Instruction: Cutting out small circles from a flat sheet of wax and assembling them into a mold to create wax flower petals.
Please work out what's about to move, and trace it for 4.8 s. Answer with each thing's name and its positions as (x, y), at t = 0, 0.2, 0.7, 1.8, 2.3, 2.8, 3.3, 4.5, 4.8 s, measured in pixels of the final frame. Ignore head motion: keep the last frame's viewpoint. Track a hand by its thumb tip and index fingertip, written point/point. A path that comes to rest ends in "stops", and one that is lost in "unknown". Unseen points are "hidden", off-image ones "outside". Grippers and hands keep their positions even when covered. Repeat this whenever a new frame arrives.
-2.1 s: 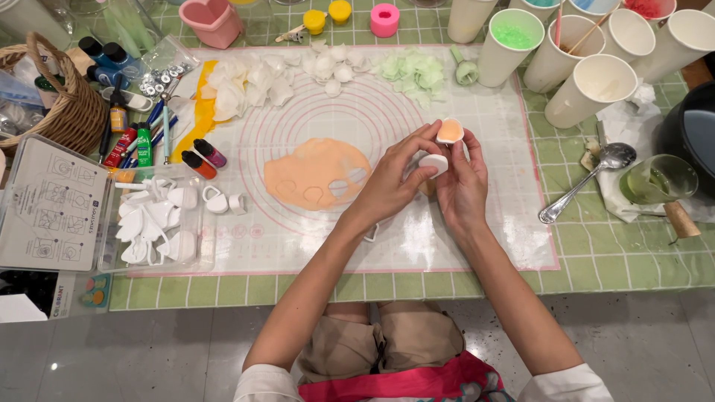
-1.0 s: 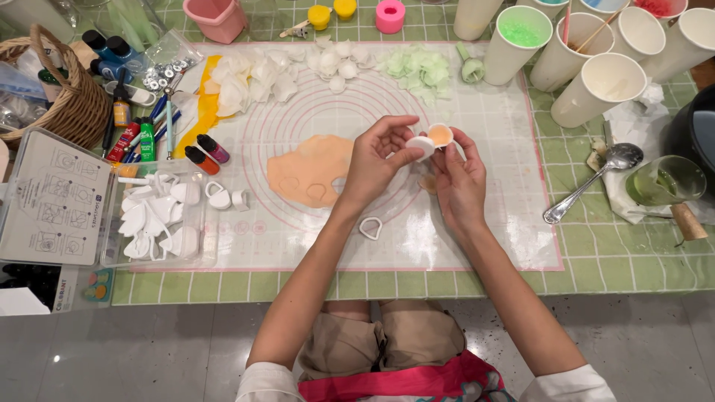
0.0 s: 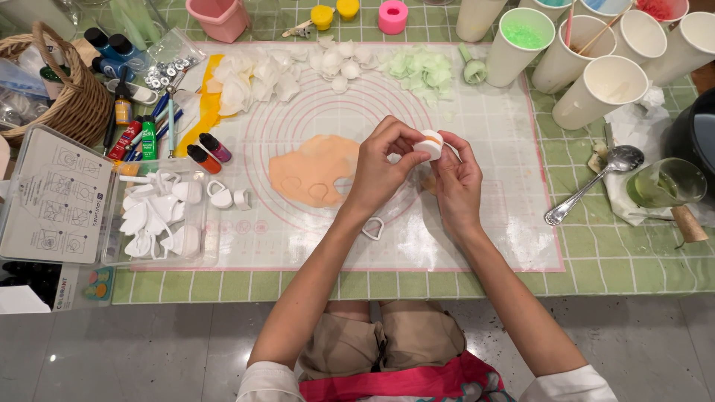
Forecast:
white petal mold base (hollow half): (432, 138) (432, 140) (438, 138) (435, 148) (432, 149) (428, 149) (426, 142) (422, 145) (421, 149)
left hand: (427, 155)/(421, 144) (427, 155)/(419, 141) (435, 159)/(430, 124) (436, 167)/(435, 148) (434, 166)/(433, 150) (433, 165)/(428, 151) (432, 158)/(428, 144) (434, 165)/(433, 145) (432, 166)/(432, 151)
right hand: (443, 151)/(439, 135) (446, 149)/(438, 134) (440, 154)/(441, 131) (436, 161)/(440, 140) (432, 163)/(434, 144) (428, 164)/(432, 145) (429, 155)/(433, 132) (423, 162)/(426, 149) (422, 165)/(425, 156)

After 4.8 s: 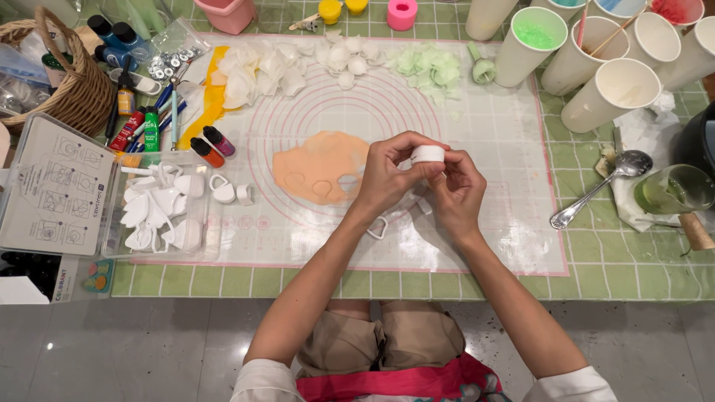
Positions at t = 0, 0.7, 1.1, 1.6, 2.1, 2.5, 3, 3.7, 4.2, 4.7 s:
white petal mold press (rounded half): (428, 157) (429, 154) (433, 148) (434, 145) (437, 151) (437, 153) (432, 152) (428, 148) (423, 138) (429, 204)
white petal mold base (hollow half): (429, 150) (432, 144) (435, 138) (435, 136) (437, 141) (438, 142) (432, 146) (433, 138) (449, 142) (464, 147)
small peach wax petal: hidden hidden hidden hidden hidden hidden hidden hidden (447, 141) (464, 145)
left hand: (441, 167)/(440, 152) (441, 164)/(443, 147) (437, 161)/(440, 137) (440, 156)/(439, 139) (441, 165)/(441, 142) (440, 164)/(443, 138) (436, 163)/(435, 151) (433, 152)/(435, 138) (421, 137)/(418, 128) (432, 181)/(426, 172)
right hand: (430, 166)/(432, 156) (433, 162)/(435, 151) (440, 164)/(448, 133) (449, 156)/(445, 126) (449, 158)/(446, 125) (446, 159)/(447, 125) (441, 156)/(438, 140) (452, 147)/(445, 123) (454, 148)/(448, 121) (483, 151)/(455, 140)

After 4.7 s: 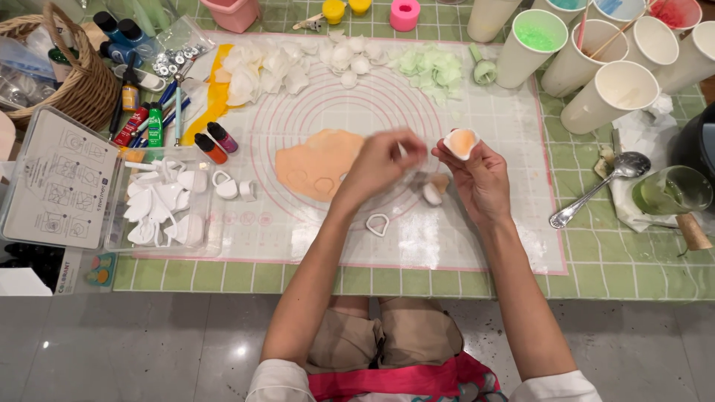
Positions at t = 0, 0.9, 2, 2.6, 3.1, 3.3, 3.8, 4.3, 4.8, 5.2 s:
white petal mold base (hollow half): (461, 144) (453, 145) (461, 182) hidden hidden hidden hidden (468, 179) (466, 179) (461, 179)
small peach wax petal: (461, 142) (420, 132) (425, 148) (424, 151) (426, 150) (425, 150) (432, 147) (433, 153) stops
left hand: (429, 177)/(424, 168) (413, 129)/(413, 129) (426, 150)/(424, 153) (425, 154)/(423, 164) (428, 153)/(424, 162) (428, 154)/(425, 161) (428, 154)/(426, 161) (429, 161)/(423, 166) (432, 157)/(426, 158) (429, 151)/(429, 151)
right hand: (480, 147)/(453, 137) (463, 146)/(453, 129) (434, 162)/(436, 149) (435, 168)/(434, 157) (433, 165)/(434, 156) (433, 165)/(434, 156) (441, 160)/(441, 152) (444, 158)/(443, 146) (440, 158)/(439, 153) (436, 160)/(433, 151)

